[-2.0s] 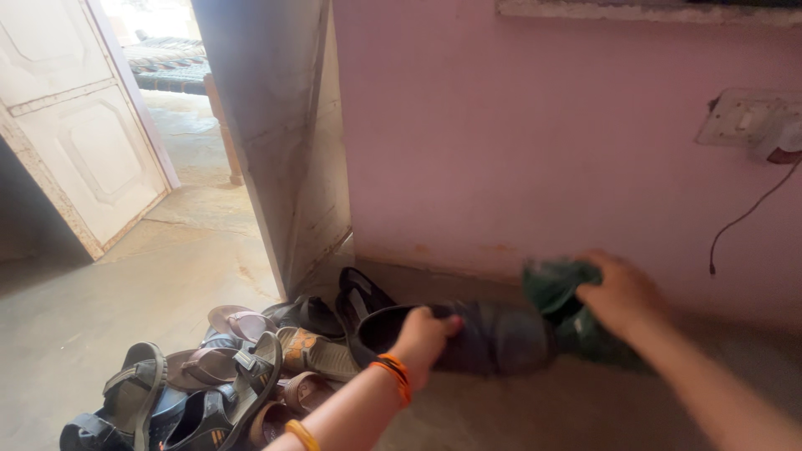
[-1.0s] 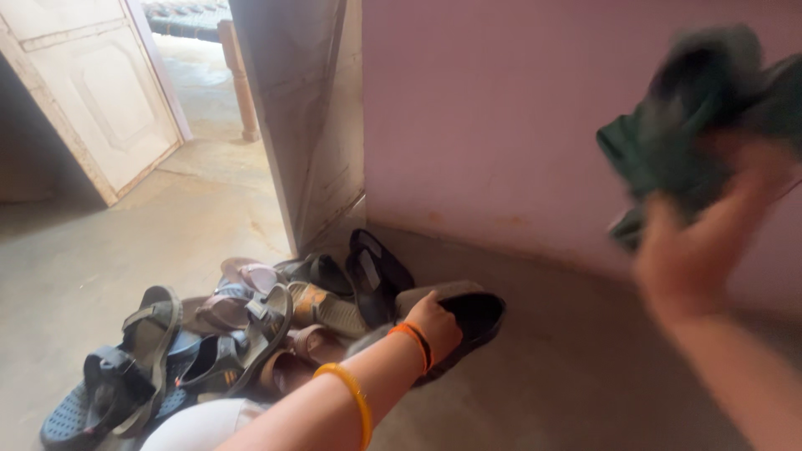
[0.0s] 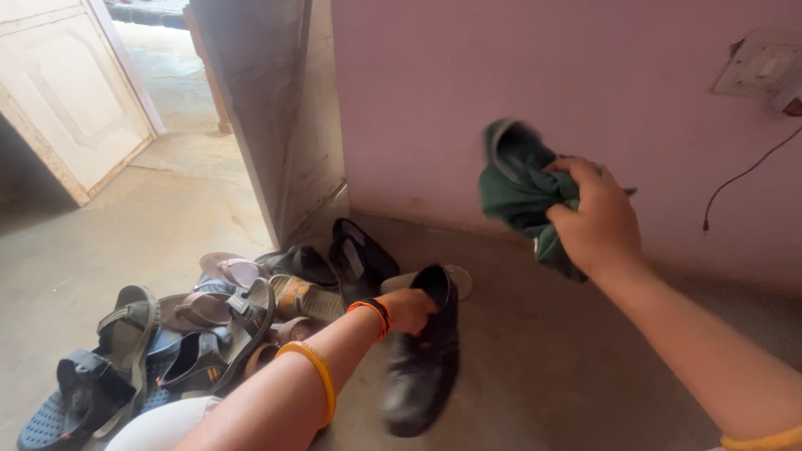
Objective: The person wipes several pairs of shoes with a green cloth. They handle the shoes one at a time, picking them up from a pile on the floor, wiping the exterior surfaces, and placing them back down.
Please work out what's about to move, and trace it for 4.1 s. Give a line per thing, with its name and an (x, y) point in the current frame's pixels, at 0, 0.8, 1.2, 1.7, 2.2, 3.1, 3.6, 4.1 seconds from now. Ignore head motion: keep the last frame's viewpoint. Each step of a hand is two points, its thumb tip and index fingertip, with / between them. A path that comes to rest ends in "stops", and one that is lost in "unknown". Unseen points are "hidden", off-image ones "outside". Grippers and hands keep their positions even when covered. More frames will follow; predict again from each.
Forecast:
black leather slip-on shoe: (424, 351) (438, 341) (502, 306) (416, 212) (439, 218) (441, 247) (432, 266) (420, 274)
green cloth: (536, 194) (446, 274) (526, 231) (461, 301) (450, 286) (518, 222) (491, 255) (459, 309)
left hand: (418, 326)/(433, 315) (448, 275)/(454, 268) (466, 264)/(470, 270) (377, 203)/(384, 208) (418, 207)/(433, 207) (404, 198)/(451, 215) (423, 219)/(448, 241) (412, 222)/(429, 254)
right hand: (548, 210)/(543, 174) (473, 280)/(469, 245) (546, 220)/(547, 192) (479, 298)/(470, 264) (448, 287)/(446, 249) (529, 205)/(525, 186) (502, 221)/(501, 202) (462, 285)/(453, 257)

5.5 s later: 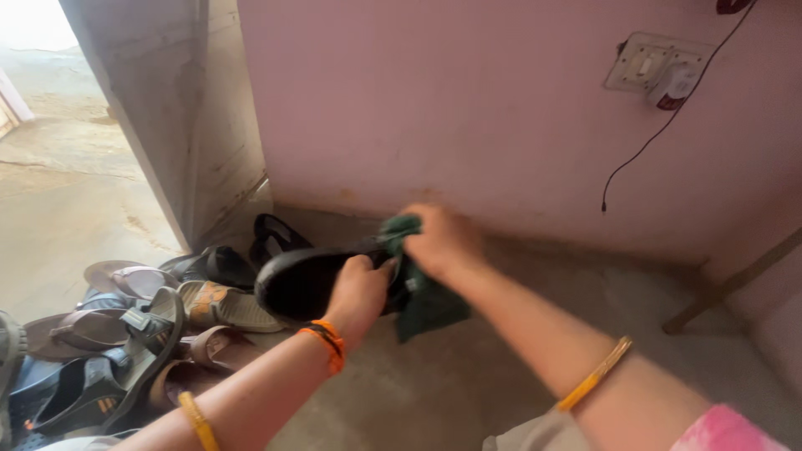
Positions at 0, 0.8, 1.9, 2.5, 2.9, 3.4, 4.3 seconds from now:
black leather slip-on shoe: (357, 278) (344, 246) (340, 257) (335, 266) (340, 278) (342, 267) (347, 232)
green cloth: (421, 282) (409, 263) (361, 277) (366, 275) (397, 250) (398, 242) (360, 290)
left hand: (392, 263)/(386, 281) (377, 244)/(364, 260) (309, 211)/(348, 219) (308, 214)/(353, 221) (322, 214)/(362, 237) (319, 208)/(360, 226) (316, 210)/(347, 218)
right hand: (409, 239)/(401, 222) (417, 228)/(411, 207) (365, 263)/(353, 229) (353, 265)/(338, 236) (398, 234)/(385, 203) (405, 220)/(398, 197) (365, 288)/(360, 249)

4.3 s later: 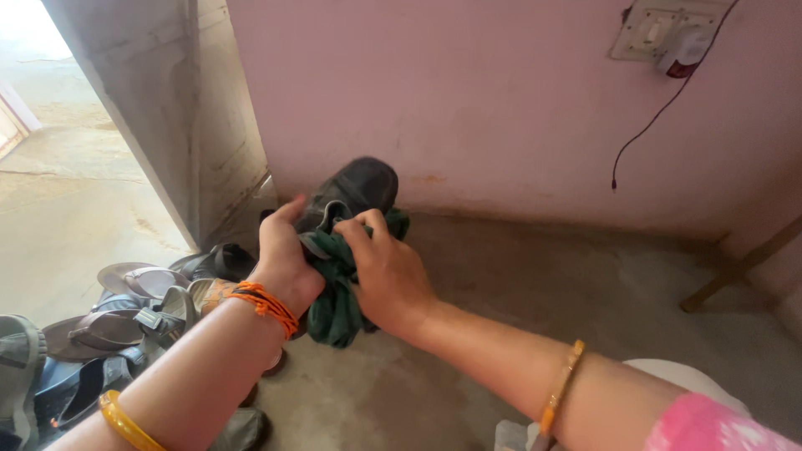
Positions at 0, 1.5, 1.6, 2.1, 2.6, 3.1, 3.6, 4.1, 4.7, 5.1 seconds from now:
black leather slip-on shoe: (328, 219) (318, 264) (306, 272) (327, 281) (329, 270) (308, 270) (325, 273) (331, 282) (338, 297) (308, 295)
green cloth: (341, 276) (453, 71) (347, 253) (461, 56) (389, 111) (336, 263) (379, 328) (427, 145) (443, 79) (379, 266)
left hand: (295, 199)/(328, 206) (298, 227)/(320, 231) (288, 224)/(320, 234) (297, 224)/(325, 251) (273, 209)/(313, 237) (261, 201)/(312, 225) (288, 210)/(345, 230) (293, 225)/(321, 268) (306, 235)/(308, 282) (324, 265)/(324, 278)
right hand: (346, 273)/(337, 234) (448, 118)/(493, 53) (385, 289)/(349, 269) (451, 142)/(448, 89) (433, 127)/(421, 82) (364, 229)/(347, 214) (370, 315)/(352, 288) (405, 198)/(413, 184) (435, 146)/(453, 95) (400, 223)/(393, 212)

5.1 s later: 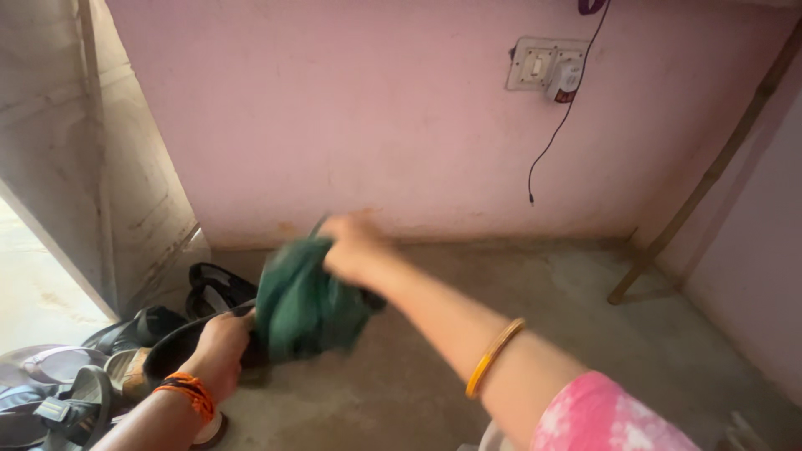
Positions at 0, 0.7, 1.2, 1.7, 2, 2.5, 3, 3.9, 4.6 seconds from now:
black leather slip-on shoe: (244, 338) (265, 333) (277, 375) (284, 348) (297, 349) (257, 305) (304, 277) (286, 334) (309, 335)
green cloth: (311, 301) (410, 326) (344, 311) (322, 292) (303, 283) (320, 233) (379, 310) (327, 210) (310, 298)
left hand: (258, 306)/(262, 318) (263, 323)/(257, 323) (279, 380)/(288, 367) (255, 260)/(296, 281) (260, 255)/(297, 261) (287, 262)/(299, 274) (329, 309)/(318, 311) (277, 284)/(285, 286) (298, 283)/(313, 282)
right hand: (327, 256)/(321, 244) (391, 285)/(384, 284) (325, 305)/(355, 264) (309, 271)/(319, 235) (287, 288)/(297, 255) (309, 232)/(328, 196) (353, 267)/(356, 257) (311, 273)/(316, 246) (308, 327)/(299, 290)

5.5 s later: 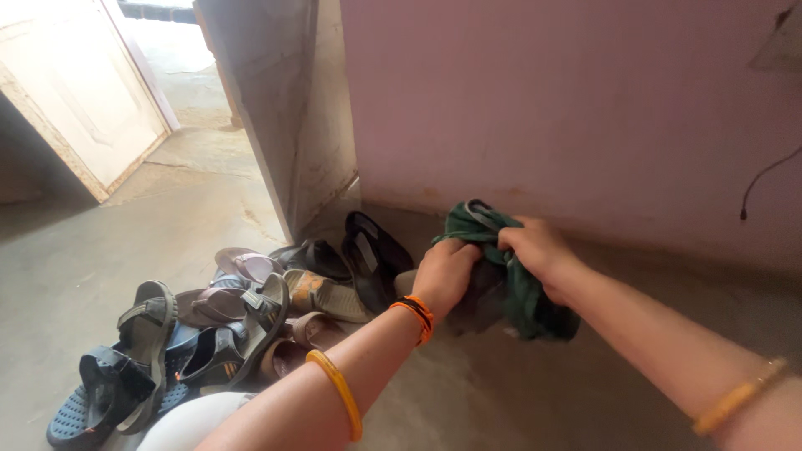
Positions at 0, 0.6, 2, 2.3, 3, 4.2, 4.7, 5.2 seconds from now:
black leather slip-on shoe: (479, 298) (483, 312) (453, 303) (448, 304) (439, 317) (424, 300) (427, 308) (435, 318)
green cloth: (508, 266) (530, 295) (486, 280) (530, 234) (476, 287) (493, 244) (448, 265) (449, 284)
left hand: (473, 251)/(474, 254) (490, 269)/(496, 275) (455, 315)/(437, 282) (461, 306)/(459, 223) (444, 257)/(432, 251) (443, 287)/(439, 270) (417, 328)/(421, 319) (434, 286)/(413, 256)
right hand: (507, 244)/(505, 248) (504, 256)/(494, 258) (470, 294)/(463, 267) (525, 219)/(529, 192) (475, 268)/(461, 244) (488, 222)/(486, 199) (447, 258)/(431, 237) (426, 270)/(412, 246)

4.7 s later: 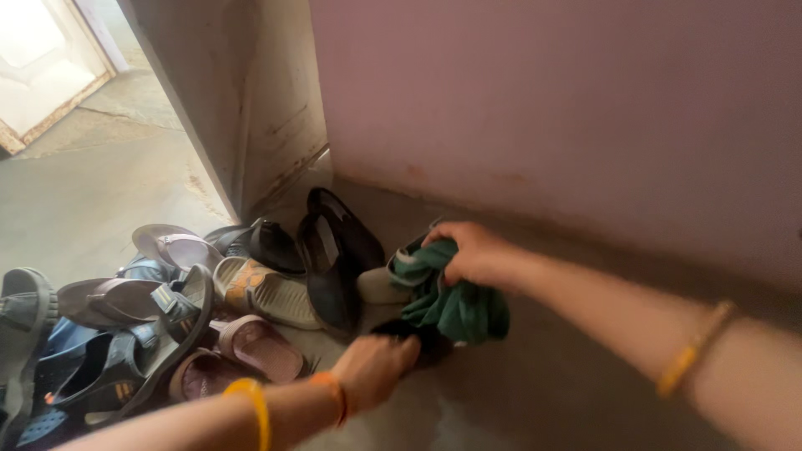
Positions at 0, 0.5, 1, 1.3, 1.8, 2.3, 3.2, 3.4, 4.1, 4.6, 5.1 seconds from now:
black leather slip-on shoe: (414, 345) (423, 360) (423, 360) (423, 360) (431, 357) (424, 357) (424, 358) (426, 357) (423, 357) (428, 364) (429, 358)
green cloth: (449, 291) (448, 316) (436, 290) (467, 303) (467, 315) (464, 312) (463, 327) (460, 295) (411, 343) (409, 298) (488, 308)
left hand: (398, 366)/(405, 354) (426, 315)/(402, 268) (417, 289)/(423, 297) (417, 362)/(412, 355) (421, 366)/(431, 367) (399, 330)/(427, 358) (421, 351)/(433, 364) (423, 353)/(433, 364) (422, 357)/(433, 360) (427, 358)/(431, 369) (428, 357)/(431, 370)
right hand: (449, 281)/(430, 246) (418, 293)/(403, 254) (446, 278)/(436, 226) (472, 281)/(469, 246) (489, 340)/(461, 309) (481, 342)/(458, 308) (490, 349)/(465, 319) (476, 325)/(462, 292) (422, 348)/(403, 322) (417, 312)/(409, 282) (472, 301)/(461, 288)

